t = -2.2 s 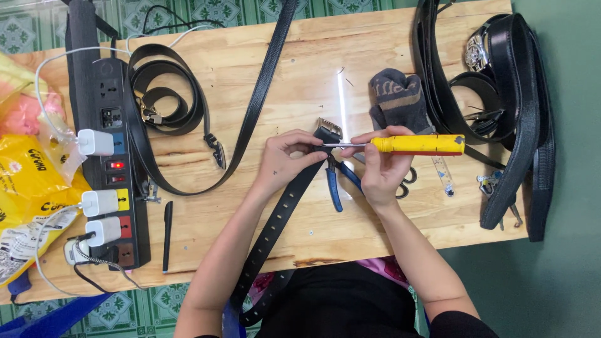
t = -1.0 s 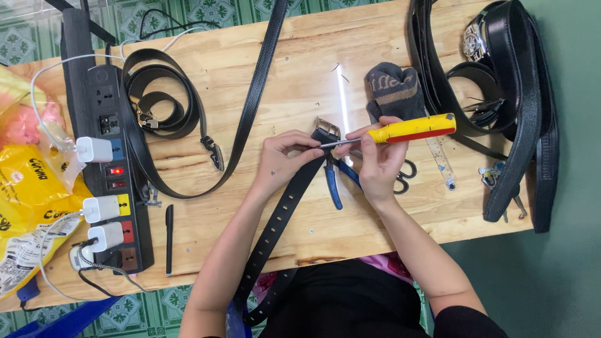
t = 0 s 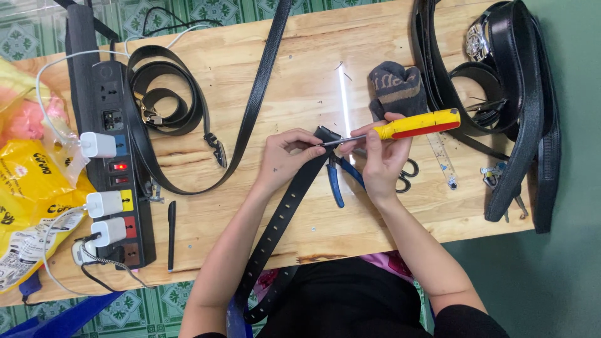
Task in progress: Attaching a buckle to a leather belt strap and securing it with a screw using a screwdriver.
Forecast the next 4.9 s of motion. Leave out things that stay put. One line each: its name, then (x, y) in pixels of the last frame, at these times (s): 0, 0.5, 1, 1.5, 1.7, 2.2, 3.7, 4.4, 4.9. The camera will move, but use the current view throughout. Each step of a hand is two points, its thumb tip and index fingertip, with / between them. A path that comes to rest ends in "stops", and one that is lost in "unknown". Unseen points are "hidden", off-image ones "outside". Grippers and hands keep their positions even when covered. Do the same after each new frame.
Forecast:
yellow and red screwdriver: (399, 129) (391, 127) (407, 150) (397, 160) (395, 161) (384, 161) (338, 137) (326, 104) (280, 102)
left hand: (326, 150)/(321, 140) (322, 147)/(316, 137) (327, 152)/(322, 136) (327, 151)/(323, 137) (326, 153)/(322, 137) (326, 152)/(314, 136) (305, 137)/(288, 125) (310, 139)/(296, 132) (313, 144)/(299, 133)
right hand: (372, 131)/(385, 118) (373, 127)/(378, 120) (370, 142)/(393, 134) (360, 152)/(385, 147) (358, 152)/(383, 147) (350, 153)/(374, 148) (301, 142)/(293, 135) (300, 133)/(298, 125) (268, 138)/(305, 67)

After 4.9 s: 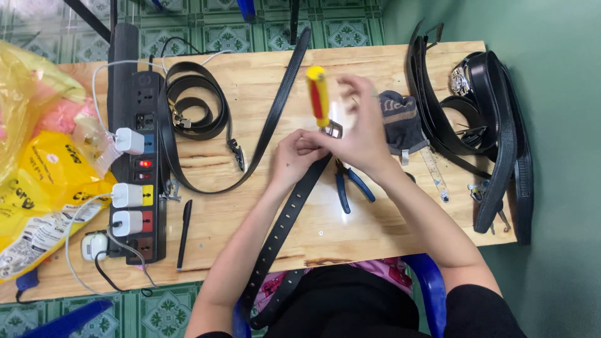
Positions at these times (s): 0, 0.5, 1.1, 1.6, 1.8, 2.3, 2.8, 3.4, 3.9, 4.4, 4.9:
yellow and red screwdriver: (319, 103) (352, 86) (361, 126) (351, 120) (350, 121) (329, 140) (334, 131) (343, 134) (344, 129) (338, 129) (337, 132)
black perforated belt with pin buckle: (285, 220) (286, 219) (289, 212) stops
left hand: (331, 150)/(319, 140) (329, 151)/(316, 139) (324, 146)/(313, 135) (324, 147)/(313, 135) (323, 146)/(313, 134) (318, 147)/(308, 140) (317, 151)/(304, 140) (324, 157)/(326, 136) (328, 154)/(327, 137) (326, 152)/(332, 132) (328, 154)/(334, 135)
right hand: (305, 132)/(343, 76) (359, 92)/(348, 80) (343, 134)/(364, 112) (334, 129)/(337, 115) (332, 132)/(335, 116) (324, 151)/(318, 150) (331, 138)/(313, 141) (327, 145)/(319, 143) (328, 144)/(319, 133) (331, 146)/(315, 138) (339, 142)/(319, 143)

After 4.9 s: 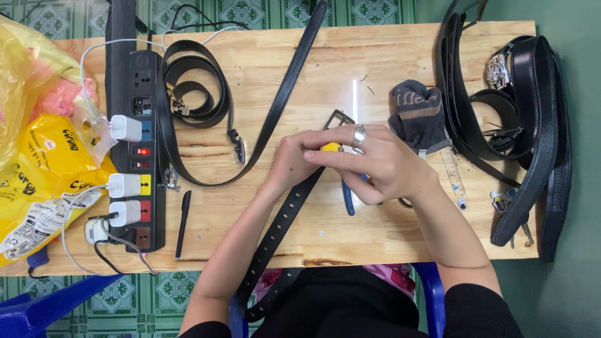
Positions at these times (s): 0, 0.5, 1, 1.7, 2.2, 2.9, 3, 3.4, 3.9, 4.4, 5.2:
yellow and red screwdriver: (331, 147) (339, 141) (338, 142) (330, 152) (329, 133) (320, 145) (324, 139) (329, 139) (361, 149) (370, 184) (367, 193)
black perforated belt with pin buckle: (284, 216) (283, 216) (284, 215) (284, 211) (281, 213) (282, 213) (282, 214) (281, 215) (281, 217) (284, 228) (278, 237)
left hand: (330, 154)/(338, 134) (332, 154)/(329, 137) (328, 154)/(329, 130) (330, 155)/(330, 125) (332, 156)/(327, 131) (332, 155)/(327, 131) (330, 156)/(327, 132) (331, 157)/(328, 130) (327, 152)/(326, 127) (321, 148)/(330, 133) (317, 146)/(331, 139)
right hand: (332, 159)/(307, 160) (332, 151)/(314, 152) (322, 154)/(316, 152) (318, 164)/(311, 167) (318, 145)/(311, 138) (322, 144)/(300, 132) (318, 146)/(311, 136) (323, 143)/(317, 137) (356, 138)/(371, 141) (380, 191)/(382, 185) (359, 210)/(372, 183)

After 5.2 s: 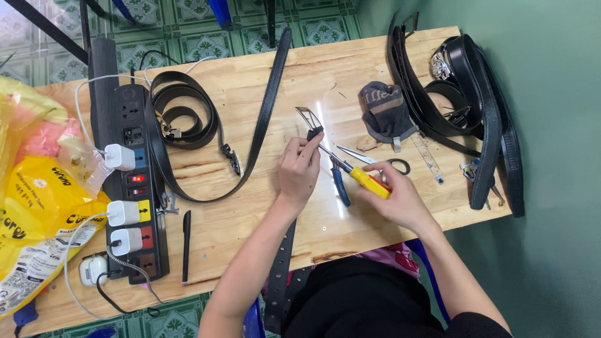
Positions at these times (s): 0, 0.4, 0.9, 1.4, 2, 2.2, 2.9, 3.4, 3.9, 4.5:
yellow and red screwdriver: (361, 177) (359, 177) (358, 175) (356, 176) (359, 178) (358, 182) (364, 190) (408, 181) (421, 136) (423, 139)
black perforated belt with pin buckle: (287, 233) (288, 234) (286, 235) (284, 241) (286, 240) (290, 236) (296, 237) (297, 213) (298, 196) (305, 191)
left hand: (309, 144)/(322, 135) (310, 145)/(321, 136) (308, 145)/(318, 135) (304, 143)/(319, 135) (307, 143)/(320, 136) (313, 142)/(326, 135) (319, 143)/(333, 137) (315, 135)/(309, 117) (306, 131)/(301, 113) (326, 142)/(314, 107)
right hand: (356, 192)/(363, 167) (357, 195)/(371, 169) (359, 187)/(366, 174) (357, 190)/(364, 175) (360, 188)/(368, 175) (360, 188)/(357, 182) (372, 180)/(361, 185) (415, 180)/(407, 171) (420, 147)/(432, 135) (408, 154)/(407, 152)

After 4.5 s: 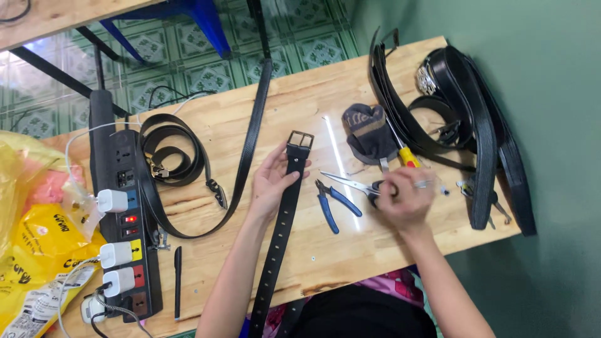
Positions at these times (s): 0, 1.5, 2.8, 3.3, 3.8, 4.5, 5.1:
black perforated belt with pin buckle: (283, 225) (277, 231) (290, 214) (291, 214) (287, 217) (281, 201) (284, 189)
left hand: (301, 174)/(286, 141) (300, 172)/(291, 147) (302, 196)/(306, 164) (302, 178)/(299, 152) (302, 173)/(298, 148) (289, 145)/(297, 129) (232, 200)/(198, 196)
right hand: (387, 179)/(385, 178) (314, 135)/(311, 144) (330, 120)/(326, 119) (310, 145)/(321, 112) (310, 141)/(331, 122) (318, 147)/(323, 136) (315, 149)/(320, 141)

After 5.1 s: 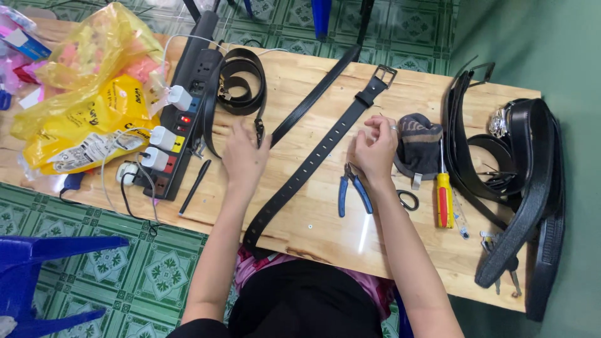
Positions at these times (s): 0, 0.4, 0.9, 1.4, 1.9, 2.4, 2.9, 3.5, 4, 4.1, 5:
plain black belt with dark buckle: (456, 136) (456, 136) (456, 136) (456, 136) (456, 136) (456, 136) (456, 136) (455, 108) (523, 111) (588, 89) outside
left hand: (269, 141)/(244, 123) (271, 143)/(262, 135) (299, 165)/(293, 166) (277, 150)/(277, 137) (277, 145)/(281, 139) (277, 147)/(280, 141) (269, 130)/(248, 109) (311, 198)/(314, 174) (286, 212)/(310, 207) (285, 214)/(310, 207) (296, 214)/(293, 183)
right hand: (361, 132)/(368, 126) (358, 131)/(364, 126) (359, 131)/(364, 127) (359, 134)/(361, 130) (356, 134)/(359, 130) (363, 136)/(365, 131) (370, 139)/(372, 134) (438, 137)/(450, 118) (530, 124)/(539, 113) (596, 98)/outside outside

